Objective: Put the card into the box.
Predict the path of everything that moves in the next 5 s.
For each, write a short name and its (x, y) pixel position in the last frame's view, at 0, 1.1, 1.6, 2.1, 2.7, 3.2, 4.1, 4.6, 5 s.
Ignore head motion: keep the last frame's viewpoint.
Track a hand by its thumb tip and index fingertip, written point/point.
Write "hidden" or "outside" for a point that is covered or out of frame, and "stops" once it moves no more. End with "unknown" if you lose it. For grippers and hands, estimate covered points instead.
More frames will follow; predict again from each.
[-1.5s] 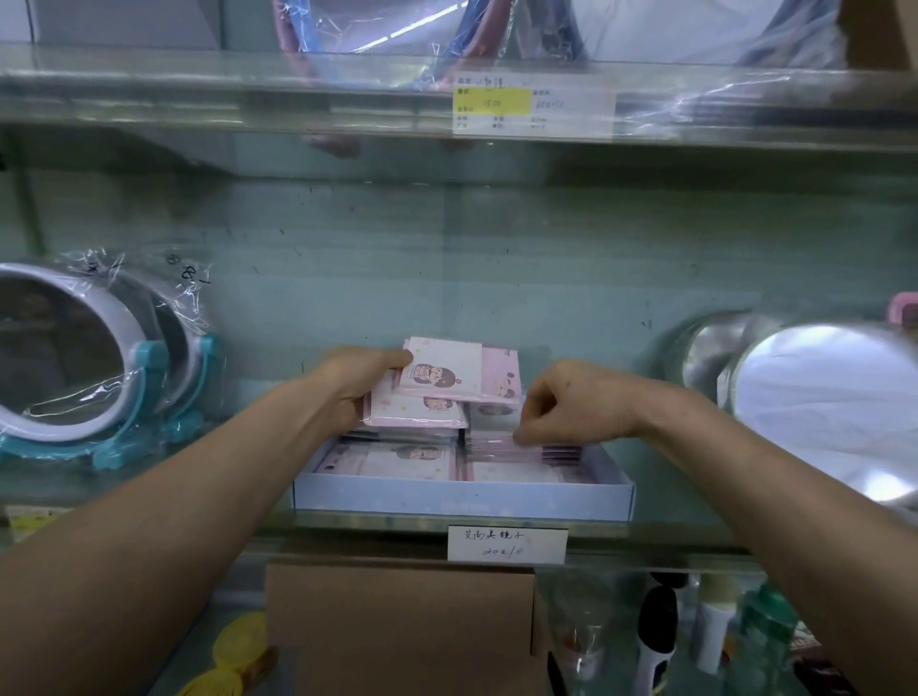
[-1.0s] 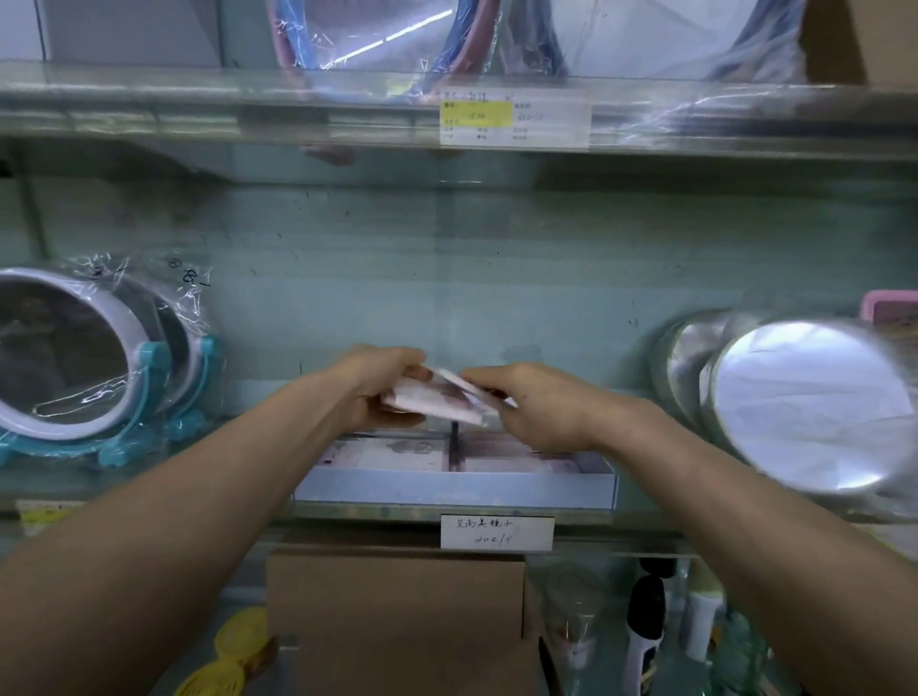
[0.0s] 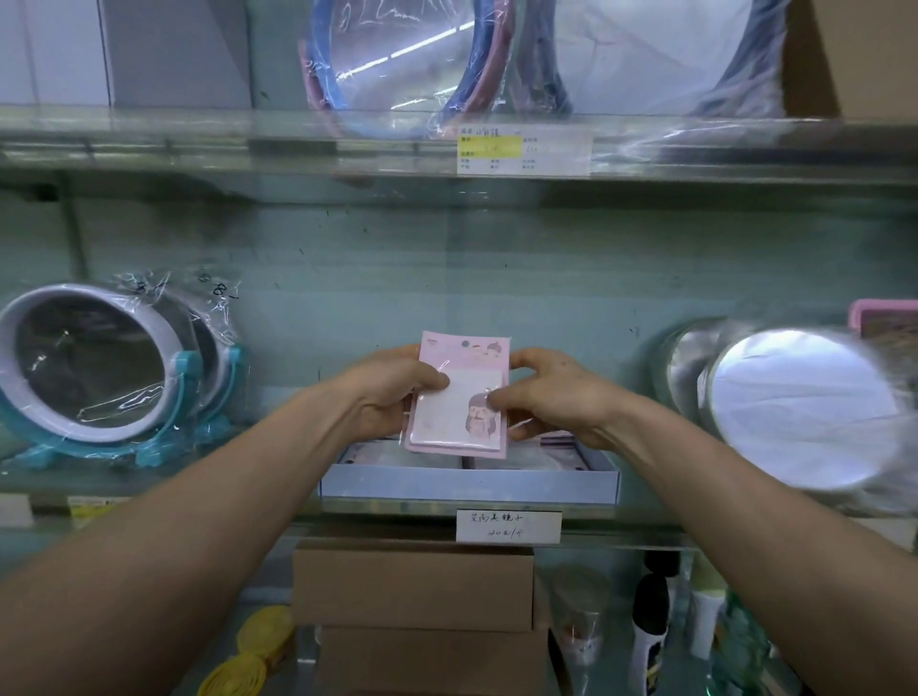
pink cartoon card packet: (459, 396) (440, 457) (432, 458) (432, 458) hidden hidden hidden hidden hidden
left hand: (442, 387)/(463, 366) (446, 454)/(462, 447) (435, 428)/(425, 428) (441, 449)/(433, 448) (290, 422)/(284, 404) outside outside outside outside
right hand: (483, 404)/(483, 378) (463, 459)/(444, 461) (515, 429)/(518, 444) (501, 448)/(495, 463) (385, 418)/(404, 443) (10, 473)/(3, 479) outside outside outside

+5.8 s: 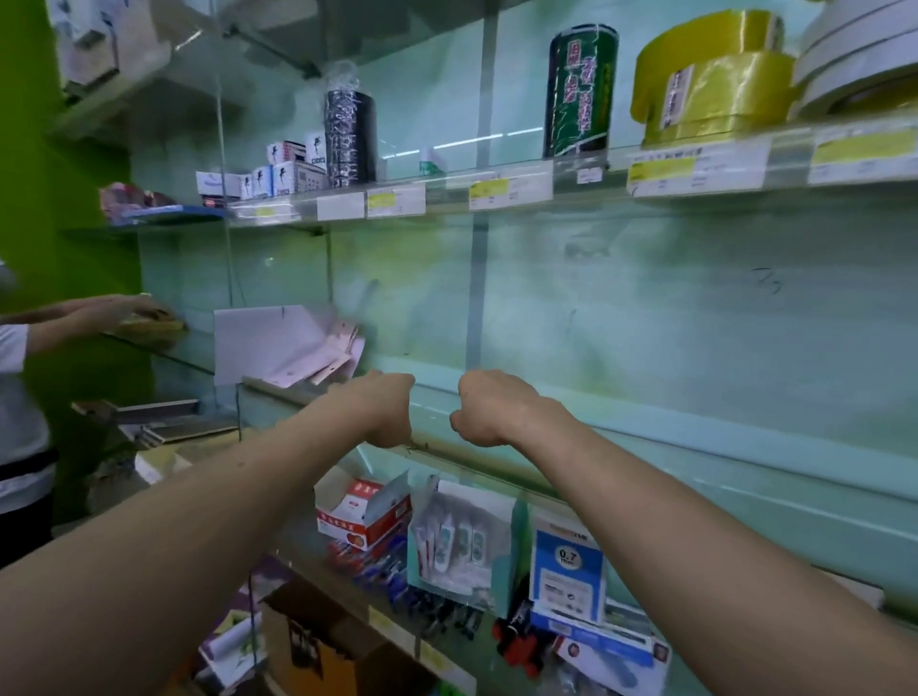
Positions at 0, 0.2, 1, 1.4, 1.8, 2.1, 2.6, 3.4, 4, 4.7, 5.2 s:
pink cartoon card packet: hidden hidden hidden hidden (309, 374) (310, 372) (319, 341) (394, 325) (526, 361) outside hidden
pink cartoon card packet: hidden hidden hidden hidden (331, 364) (331, 364) (324, 351) (412, 344) (571, 416) hidden hidden
left hand: (395, 423)/(404, 382) (381, 415)/(389, 379) (330, 371)/(329, 352) (321, 381)/(327, 354) (317, 385)/(321, 359) (319, 384)/(317, 358) (310, 345)/(310, 341) (389, 317)/(386, 328) (519, 354)/(504, 367) outside unknown
right hand: (473, 410)/(476, 416) (444, 399)/(447, 405) (377, 361)/(378, 357) (334, 367)/(348, 350) (329, 368)/(350, 347) (329, 371)/(341, 365) (332, 352)/(320, 351) (425, 326)/(424, 324) (587, 392)/(594, 384) unknown

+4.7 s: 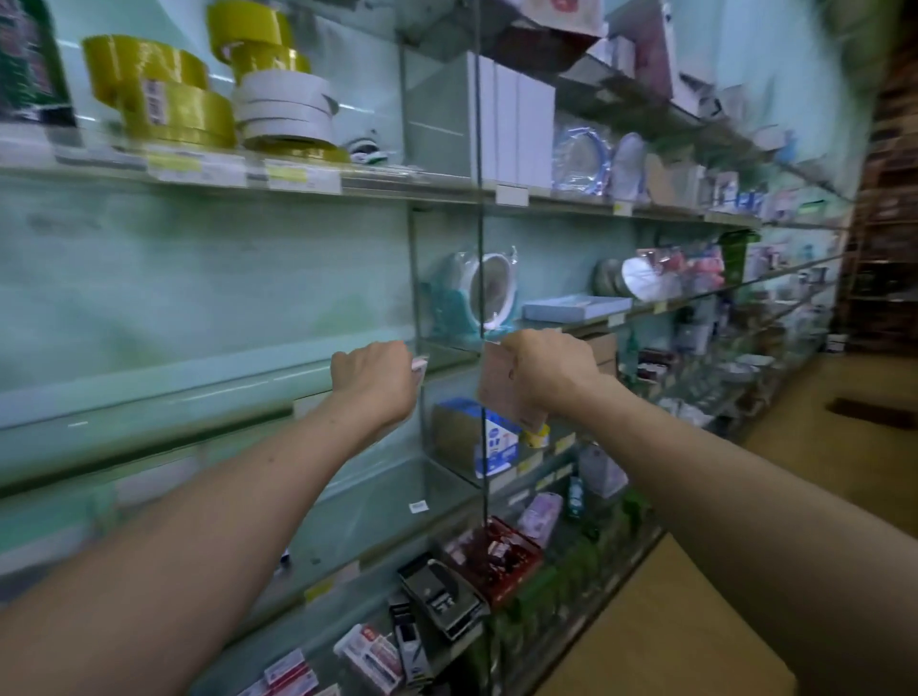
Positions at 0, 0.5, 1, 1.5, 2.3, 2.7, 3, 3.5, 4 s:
pink cartoon card packet: (419, 366) (538, 365) (587, 343) (627, 329) (648, 295) (621, 281) (597, 280) (572, 286) (578, 294)
pink cartoon card packet: (505, 385) (596, 385) (632, 356) (665, 341) (676, 304) (652, 277) (624, 273) (600, 271) (585, 270)
left hand: (413, 359)/(396, 372) (531, 358)/(519, 358) (583, 336)/(574, 338) (621, 324)/(618, 328) (648, 291)/(636, 295) (621, 264)/(614, 267) (593, 267)/(592, 271) (574, 272)/(563, 268) (575, 285)/(576, 283)
right hand: (514, 362)/(502, 352) (608, 362)/(600, 359) (641, 331)/(630, 331) (684, 324)/(675, 329) (698, 288)/(684, 291) (670, 266)/(661, 266) (644, 261)/(638, 263) (616, 259)/(611, 261) (595, 269)/(592, 271)

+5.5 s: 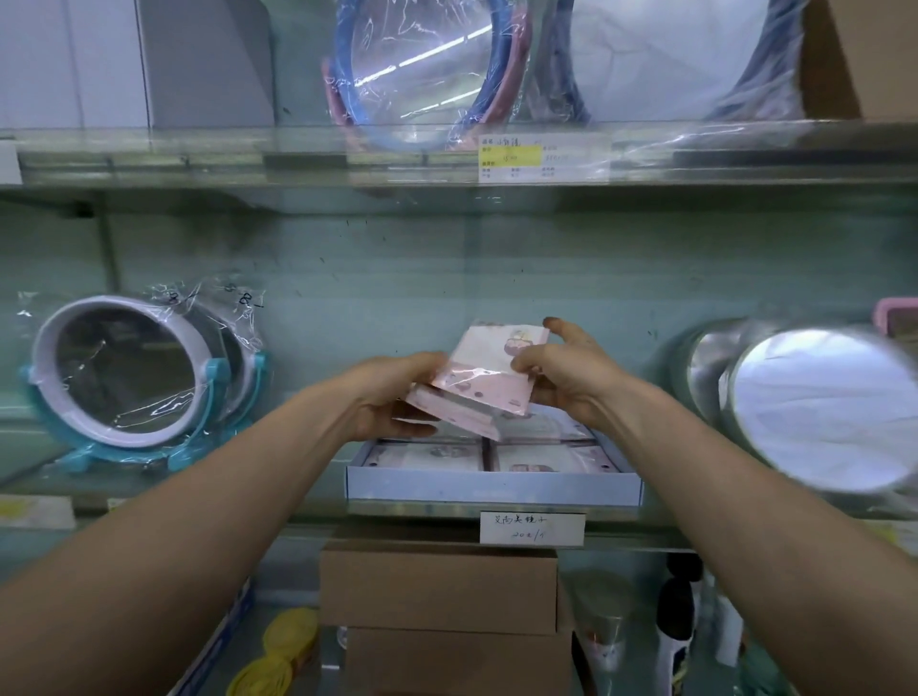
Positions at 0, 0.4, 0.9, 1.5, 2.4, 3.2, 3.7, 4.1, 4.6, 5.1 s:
pink cartoon card packet: (453, 410) (433, 394) (425, 372) (438, 388) (552, 390) (537, 456) (531, 459) (529, 458) (529, 458) hidden
pink cartoon card packet: (492, 367) (505, 403) (486, 433) (518, 457) (543, 460) hidden hidden hidden hidden hidden
left hand: (450, 367)/(447, 381) (426, 378)/(424, 375) (398, 365)/(411, 339) (406, 386)/(425, 362) (514, 384)/(512, 385) (448, 439)/(446, 443) (476, 451)/(473, 455) (459, 448)/(458, 447) (433, 427)/(450, 436) (349, 414)/(344, 397)
right hand: (511, 369)/(536, 323) (546, 380)/(550, 376) (517, 419)/(521, 411) (496, 422)/(486, 443) (593, 358)/(568, 345) (579, 456)/(540, 455) (531, 469)/(521, 450) (528, 460)/(526, 456) (544, 430)/(507, 441) (433, 418)/(404, 427)

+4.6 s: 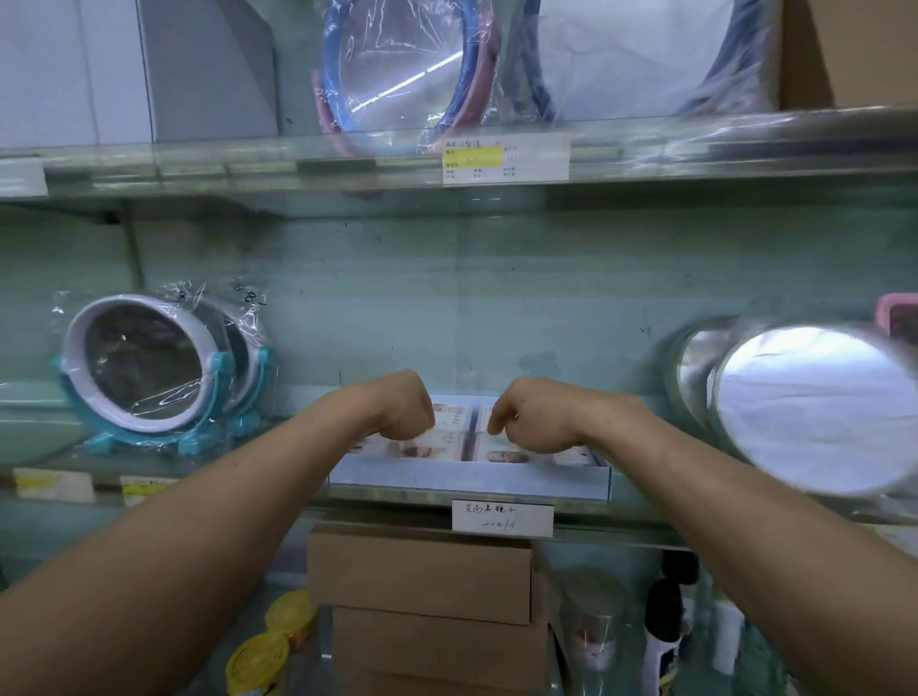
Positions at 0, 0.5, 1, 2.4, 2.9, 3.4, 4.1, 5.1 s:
left hand: (415, 419)/(432, 428) (331, 403)/(331, 388) (146, 436)/(150, 436) outside outside outside outside outside
right hand: (519, 424)/(486, 434) (407, 409)/(383, 418) (219, 436)/(216, 450) outside outside outside outside outside

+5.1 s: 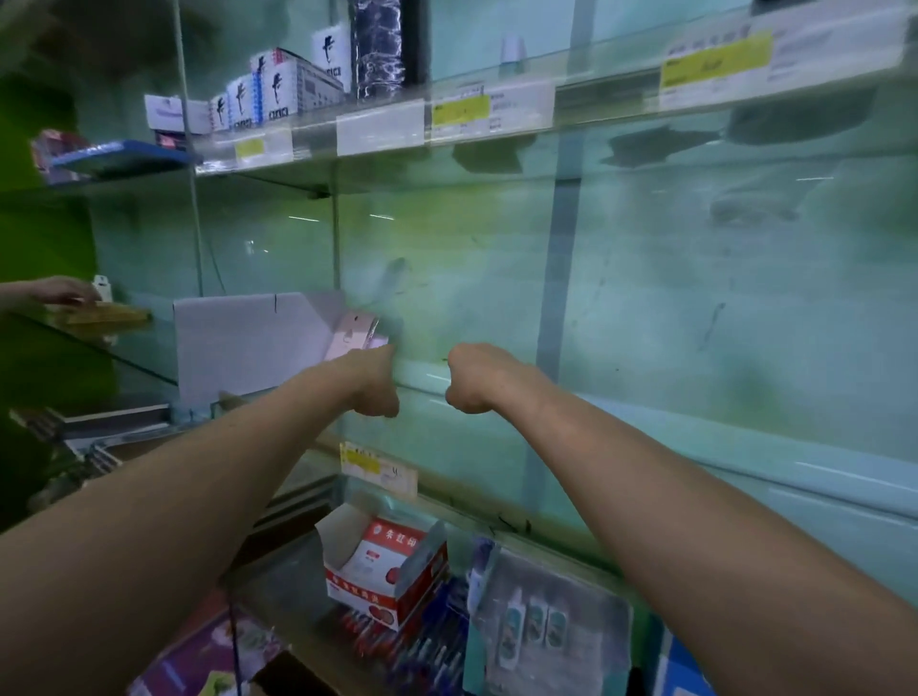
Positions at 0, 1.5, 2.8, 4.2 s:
pink cartoon card packet: hidden (339, 331) (520, 375) (733, 552)
pink cartoon card packet: (353, 336) (350, 331) (538, 375) outside
left hand: (389, 403)/(385, 344) (353, 374)/(353, 340) (531, 391)/(561, 381) (738, 598)/(745, 560)
right hand: (468, 382)/(468, 386) (336, 357)/(328, 358) (521, 355)/(516, 376) outside

